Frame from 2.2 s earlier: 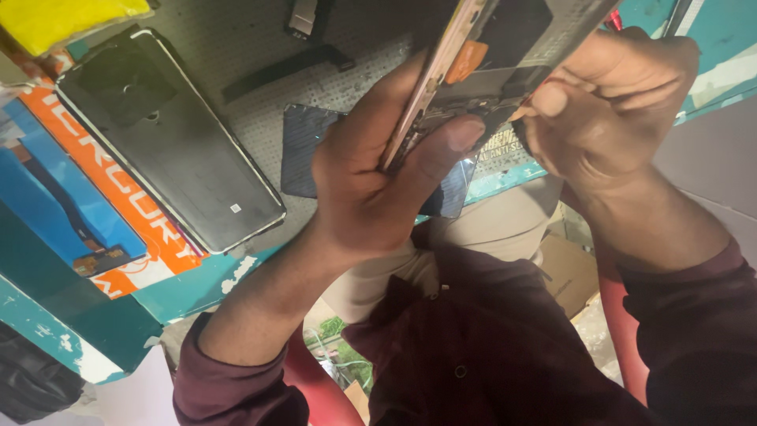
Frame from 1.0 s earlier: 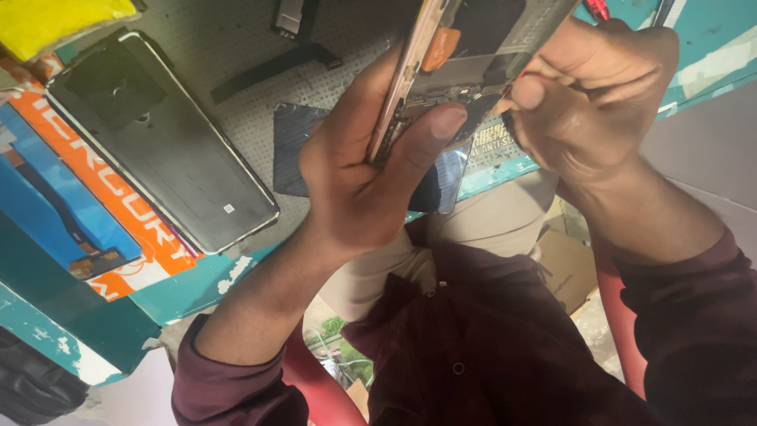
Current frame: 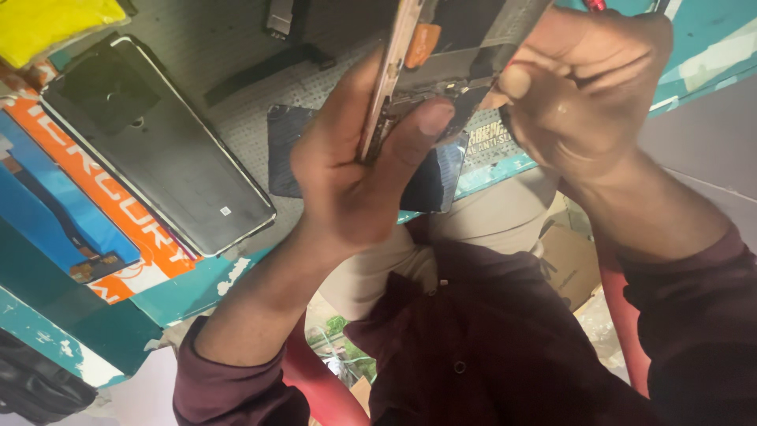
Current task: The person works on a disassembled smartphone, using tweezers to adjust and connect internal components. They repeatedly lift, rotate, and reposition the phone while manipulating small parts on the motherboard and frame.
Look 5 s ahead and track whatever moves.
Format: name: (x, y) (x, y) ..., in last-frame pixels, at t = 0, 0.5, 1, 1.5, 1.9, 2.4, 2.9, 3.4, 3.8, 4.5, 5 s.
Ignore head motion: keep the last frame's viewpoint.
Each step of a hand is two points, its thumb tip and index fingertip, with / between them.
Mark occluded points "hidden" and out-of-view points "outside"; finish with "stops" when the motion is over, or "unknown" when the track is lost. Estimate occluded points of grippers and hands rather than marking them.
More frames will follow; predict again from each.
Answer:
opened rose-gold smartphone frame: (459, 41) (453, 31) (450, 30) (452, 31) (453, 32) (440, 16) (444, 18) (448, 16) (447, 21) (442, 25) (442, 27)
left hand: (436, 117)/(408, 50) (426, 110)/(400, 40) (425, 106)/(403, 44) (424, 106)/(404, 40) (427, 108)/(404, 45) (416, 89)/(401, 30) (418, 91)/(403, 36) (414, 96)/(404, 34) (415, 98)/(410, 36) (413, 100)/(399, 37) (416, 101)/(405, 40)
right hand: (508, 63)/(480, 37) (516, 57)/(490, 18) (515, 63)/(487, 25) (512, 57)/(481, 33) (510, 61)/(480, 48) (504, 57)/(471, 29) (485, 21)/outside (525, 32)/(485, 14) (533, 43)/(489, 31) (530, 44)/(486, 40) (527, 46)/(487, 38)

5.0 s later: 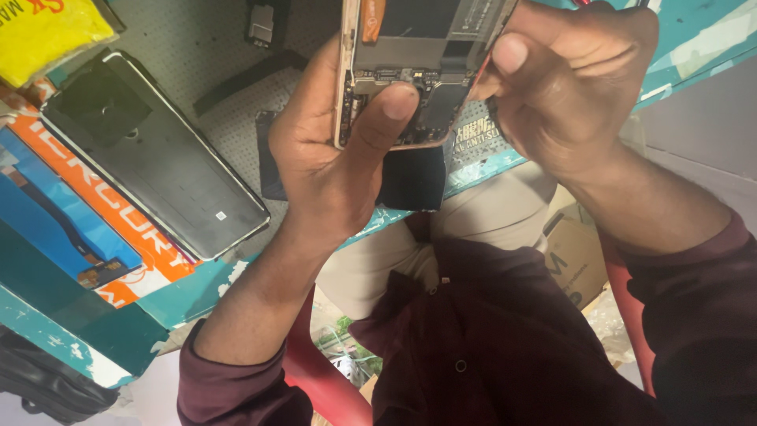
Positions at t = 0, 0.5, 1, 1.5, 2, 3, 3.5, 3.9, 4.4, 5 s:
opened rose-gold smartphone frame: (423, 26) (424, 27) (425, 28) (424, 27) (414, 20) (397, 114) outside (383, 5) (397, 20) outside
left hand: (400, 102)/(389, 41) (399, 104)/(382, 34) (400, 101)/(387, 38) (401, 101)/(388, 40) (383, 96)/(384, 35) (267, 132)/(317, 73) (168, 111)/outside (198, 154)/(206, 10) (258, 148)/(193, 57) (250, 150)/(182, 62)
right hand: (509, 41)/(471, 34) (511, 37)/(477, 43) (513, 43)/(481, 51) (507, 42)/(477, 45) (501, 49)/(465, 48) (569, 35)/(511, 0) (454, 106)/outside (439, 181)/(463, 74) (428, 187)/(453, 80) (436, 168)/(465, 72)

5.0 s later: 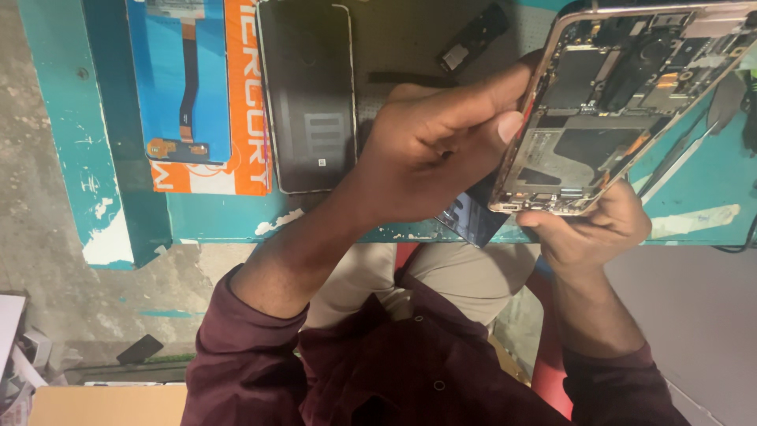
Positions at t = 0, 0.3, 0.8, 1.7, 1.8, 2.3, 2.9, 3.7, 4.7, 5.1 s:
opened rose-gold smartphone frame: (603, 112) (602, 112) (591, 107) (569, 86) (567, 83) (552, 88) (547, 95) (538, 78) (550, 88) (548, 91)
left hand: (507, 132)/(526, 77) (512, 128)/(532, 68) (511, 121)/(529, 68) (499, 94)/(518, 37) (504, 93)/(521, 32) (499, 97)/(514, 39) (496, 97)/(495, 53) (487, 94)/(488, 48) (491, 115)/(490, 74) (492, 118)/(490, 78)
right hand: (526, 212)/(560, 171) (525, 208)/(559, 175) (522, 208)/(557, 171) (514, 190)/(549, 156) (512, 189)/(548, 154) (515, 189)/(549, 140) (520, 196)/(588, 110) (531, 183)/(575, 116) (532, 173)/(579, 107) (530, 173)/(581, 110)

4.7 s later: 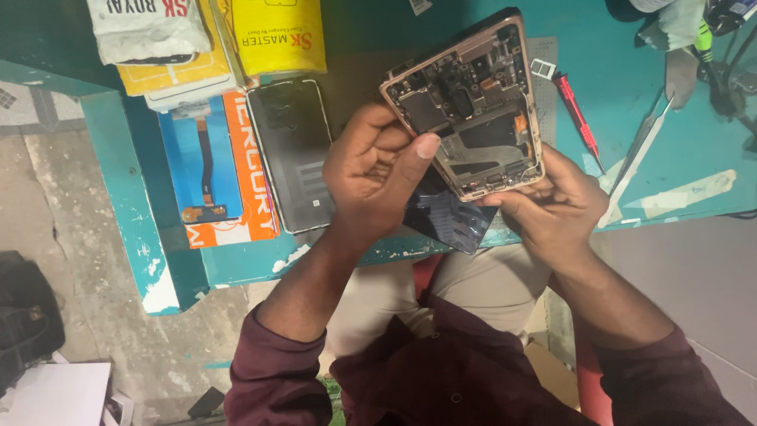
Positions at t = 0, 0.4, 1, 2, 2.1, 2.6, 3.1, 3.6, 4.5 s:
opened rose-gold smartphone frame: (471, 112) (470, 115) (466, 120) (466, 168) (465, 168) (460, 170) (454, 199) (458, 206) (426, 142)
long metal tweezers: (636, 154) (636, 154) (636, 154) (636, 154) (636, 154) (636, 154) (636, 154) (636, 154) (648, 131)
left hand: (424, 144)/(417, 113) (425, 146)/(417, 116) (427, 147)/(418, 111) (460, 151)/(459, 114) (460, 149)/(460, 114) (459, 146)/(458, 114) (461, 172)/(465, 129) (466, 182)/(473, 135) (398, 111)/(409, 80)
right hand: (481, 182)/(507, 120) (480, 182)/(509, 122) (486, 191)/(506, 148) (486, 183)/(508, 139) (486, 185)/(507, 144) (483, 181)/(501, 149) (481, 195)/(494, 165) (482, 194)/(497, 181) (617, 123)/(639, 116)

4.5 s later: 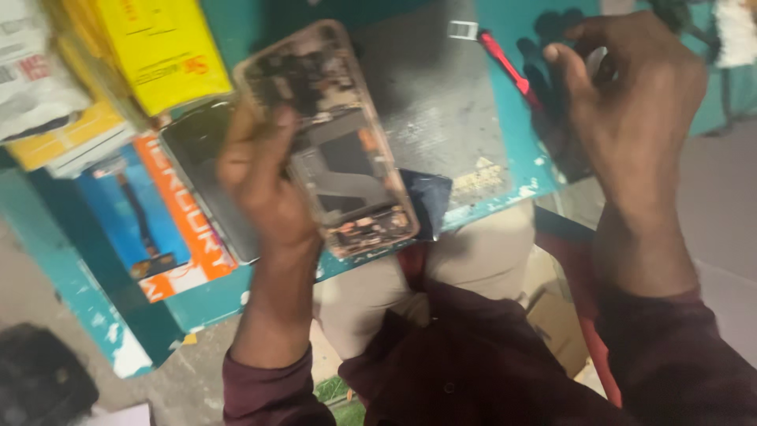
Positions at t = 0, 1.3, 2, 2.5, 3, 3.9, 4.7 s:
opened rose-gold smartphone frame: (329, 140) (305, 96) (349, 126) (361, 126) (369, 125) (350, 121) (260, 100)
long metal tweezers: (597, 59) (557, 111) (557, 172) (557, 188) (554, 141) (546, 100) (520, 176)
left hand: (282, 116)/(290, 75) (224, 54)/(245, 85) (306, 121)/(310, 86) (322, 125)/(322, 93) (329, 129)/(330, 99) (311, 118)/(310, 82) (184, 78)/(185, 73)
right hand: (557, 60)/(579, 46) (528, 116)/(499, 87) (514, 176)/(521, 119) (500, 175)/(524, 128) (527, 146)/(520, 96) (551, 109)/(522, 81) (473, 170)/(491, 140)

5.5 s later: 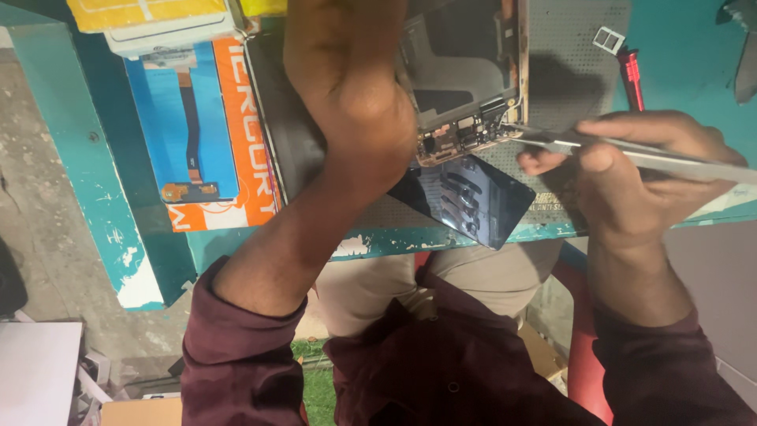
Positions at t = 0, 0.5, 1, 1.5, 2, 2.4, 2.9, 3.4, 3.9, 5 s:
opened rose-gold smartphone frame: (459, 41) (454, 42) (458, 42) (462, 37) (474, 43) (469, 42) (458, 47) (457, 34) (454, 36) (441, 36)
long metal tweezers: (639, 156) (636, 124) (630, 115) (624, 123) (621, 108) (636, 105) (641, 131) (625, 115) (695, 85) hidden
red precision screwdriver: (633, 83) (633, 83) (633, 83) (633, 83) (633, 83) (633, 83) (633, 83) (633, 83) (684, 67) (711, 70)
left hand: (388, 11)/outside (386, 32)/(406, 8) (383, 50)/(389, 30) (367, 40)/(382, 46) (378, 45)/(392, 50) (375, 42)/(389, 44) (365, 27)/(377, 25) outside outside outside
right hand: (594, 147)/(587, 133) (602, 113)/(581, 123) (606, 109)/(580, 120) (595, 112)/(587, 126) (601, 102)/(574, 114) (646, 106)/(613, 125) (617, 133)/(628, 156) (600, 153)/(636, 163) (664, 87)/(685, 112) (617, 109)/(610, 90)

